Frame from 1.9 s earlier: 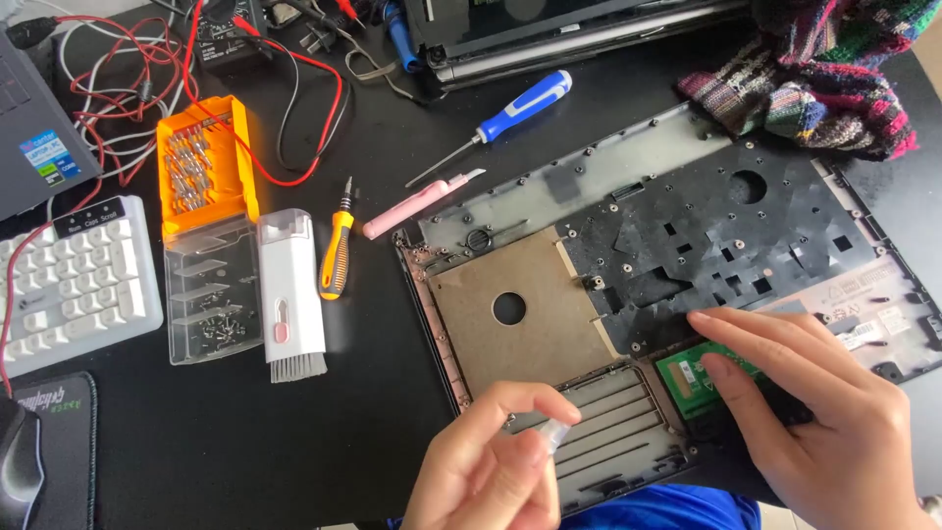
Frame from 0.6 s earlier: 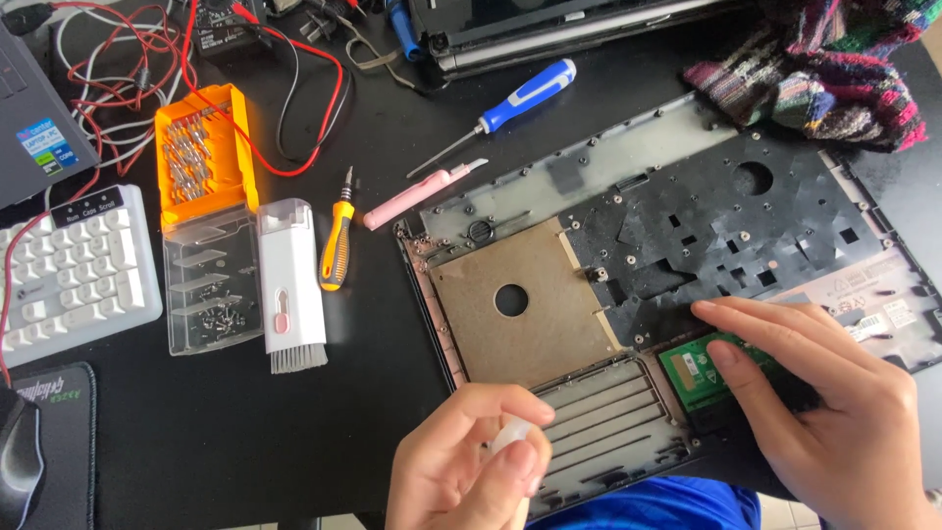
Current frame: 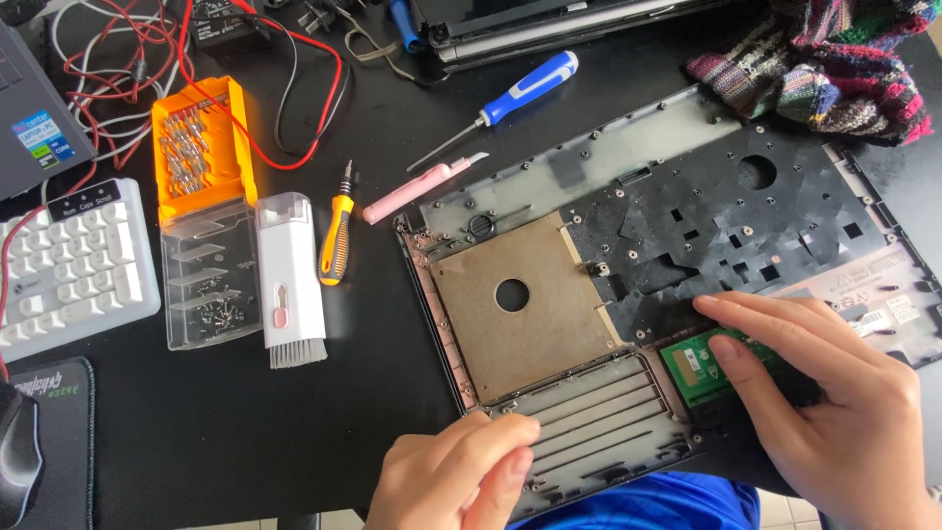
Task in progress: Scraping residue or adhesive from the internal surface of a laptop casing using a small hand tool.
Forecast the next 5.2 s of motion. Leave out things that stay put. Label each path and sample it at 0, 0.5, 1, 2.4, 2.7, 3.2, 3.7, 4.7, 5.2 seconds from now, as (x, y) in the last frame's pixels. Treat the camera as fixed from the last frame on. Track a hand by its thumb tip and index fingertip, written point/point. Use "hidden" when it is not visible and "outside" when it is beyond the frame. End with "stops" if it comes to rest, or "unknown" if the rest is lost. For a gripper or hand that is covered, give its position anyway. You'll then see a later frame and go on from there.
left hand: (522, 452)/(533, 430) (543, 434)/(555, 424) (546, 449)/(556, 414) (467, 458)/(475, 438) (446, 442)/(462, 422) (469, 437)/(474, 420) (476, 445)/(480, 432) (484, 447)/(499, 433) (535, 419)/(551, 403)

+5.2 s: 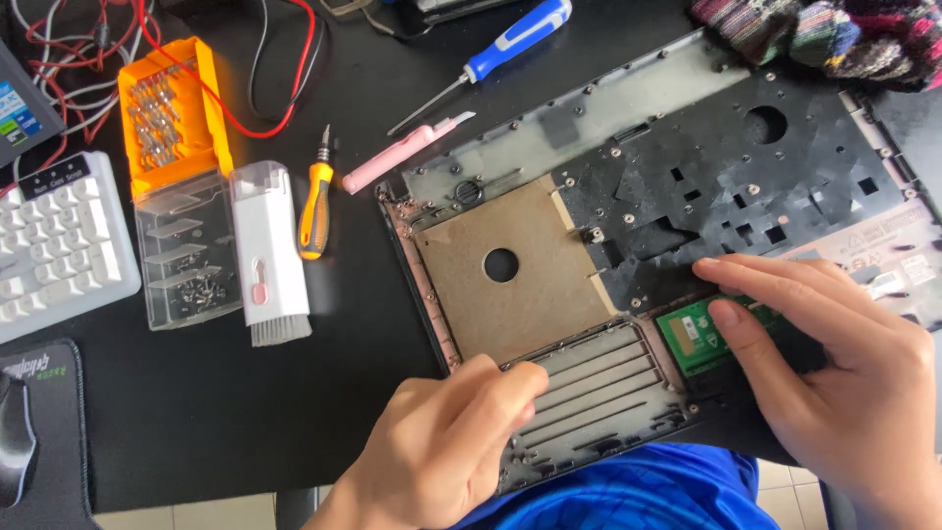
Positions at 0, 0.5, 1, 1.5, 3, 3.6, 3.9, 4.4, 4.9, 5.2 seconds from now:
left hand: (522, 397)/(538, 381) (547, 398)/(556, 397) (629, 397)/(642, 374) (650, 378)/(661, 356) (648, 364)/(657, 346) (528, 326)/(557, 267) (583, 397)/(609, 359) (610, 385)/(633, 337) (578, 361)/(590, 324) (562, 381)/(576, 348)

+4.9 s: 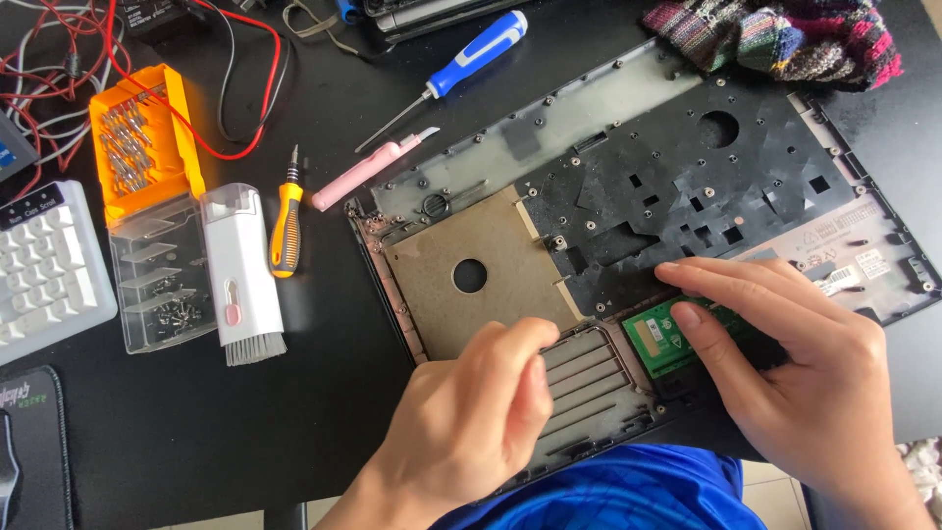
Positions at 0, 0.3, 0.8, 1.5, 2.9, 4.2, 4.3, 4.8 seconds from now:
small clear spray bottle: hidden hidden hidden hidden hidden (534, 452) (519, 459) (525, 473)
left hand: (536, 369)/(546, 333) (522, 390)/(535, 357) (514, 382)/(529, 347) (503, 388)/(513, 362) (440, 453)/(458, 439) (544, 465)/(520, 365) (541, 478)/(518, 368) (559, 462)/(551, 444)
right hand: (681, 305)/(664, 282) (683, 304)/(665, 281) (681, 305)/(664, 282) (681, 305)/(664, 282) (685, 308)/(670, 282) (582, 494)/(585, 415) (567, 450)/(589, 436) (553, 444)/(616, 480)

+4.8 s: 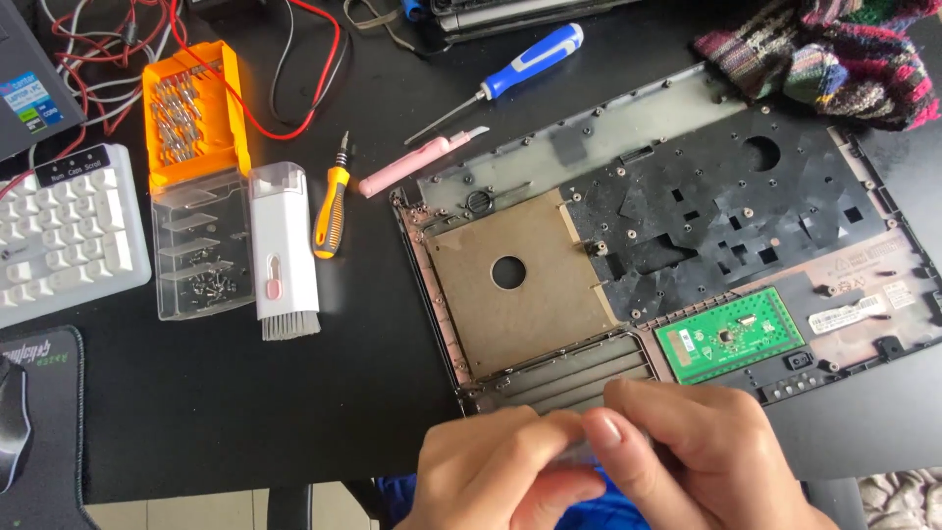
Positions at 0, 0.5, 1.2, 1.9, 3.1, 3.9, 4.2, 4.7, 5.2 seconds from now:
small clear spray bottle: (567, 453) (525, 450) (509, 450) (537, 430) (534, 435) hidden hidden hidden hidden
spray pump head with dip tube: (610, 418) (601, 421) (654, 406) (662, 386) (672, 369) (672, 358) (675, 353) stops
left hand: (605, 444)/(599, 425) (570, 454)/(558, 417) (570, 449)/(545, 426) (592, 436)/(576, 406) (600, 427)/(558, 416) (611, 422)/(580, 430) (582, 405)/(565, 422) (594, 429)/(575, 432) (560, 415)/(577, 459)
right hand: (596, 427)/(651, 470) (587, 437)/(584, 429) (646, 425)/(634, 402) (660, 401)/(647, 382) (683, 382)/(670, 371) (674, 371)/(666, 353) (679, 363)/(668, 348) (681, 359)/(670, 344) (680, 359)/(675, 326)

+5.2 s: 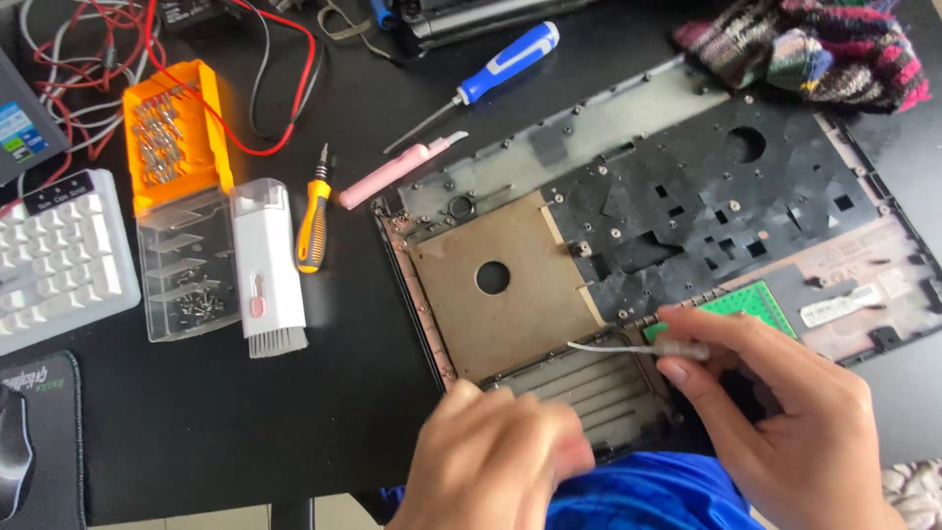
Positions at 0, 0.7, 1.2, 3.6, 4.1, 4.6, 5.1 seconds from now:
small clear spray bottle: hidden (504, 436) (555, 474) (60, 355) (214, 149) (267, 148) (264, 148)
spray pump head with dip tube: (665, 349) (661, 393) (620, 438) outside (175, 132) (250, 134) (240, 129)
left hand: (545, 424)/(565, 468) (528, 441)/(537, 416) (591, 475)/(588, 442) (96, 351)/(67, 339) (247, 162)/(227, 149) (298, 164)/(278, 163) (253, 199)/(213, 171)
right hand: (671, 359)/(665, 326) (674, 398)/(676, 379) (641, 451)/(610, 435) unknown

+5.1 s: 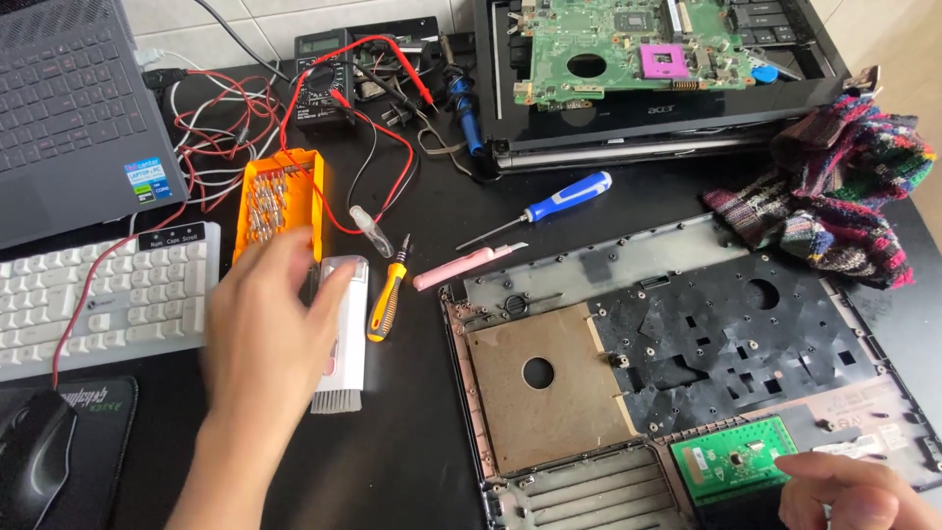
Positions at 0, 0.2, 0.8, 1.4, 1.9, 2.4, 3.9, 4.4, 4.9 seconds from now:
white cleaning brush with gray bristles: (343, 336) (343, 336) (340, 370) (356, 431) (338, 472) (676, 518) (791, 461) (793, 455) (795, 445)
left hand: (356, 271)/(328, 244) (355, 339)/(323, 326) (357, 399)/(317, 370) (373, 476)/(317, 456) (329, 514)/(386, 492) outside/(569, 473) unknown
right hand: (863, 485)/(782, 459) (832, 457)/(756, 466) (747, 438)/(716, 460) (740, 438)/(713, 454) (729, 446)/(702, 452) (678, 516)/(707, 489) (784, 443)/(774, 419) (795, 451)/(795, 415) (803, 470)/(768, 409)

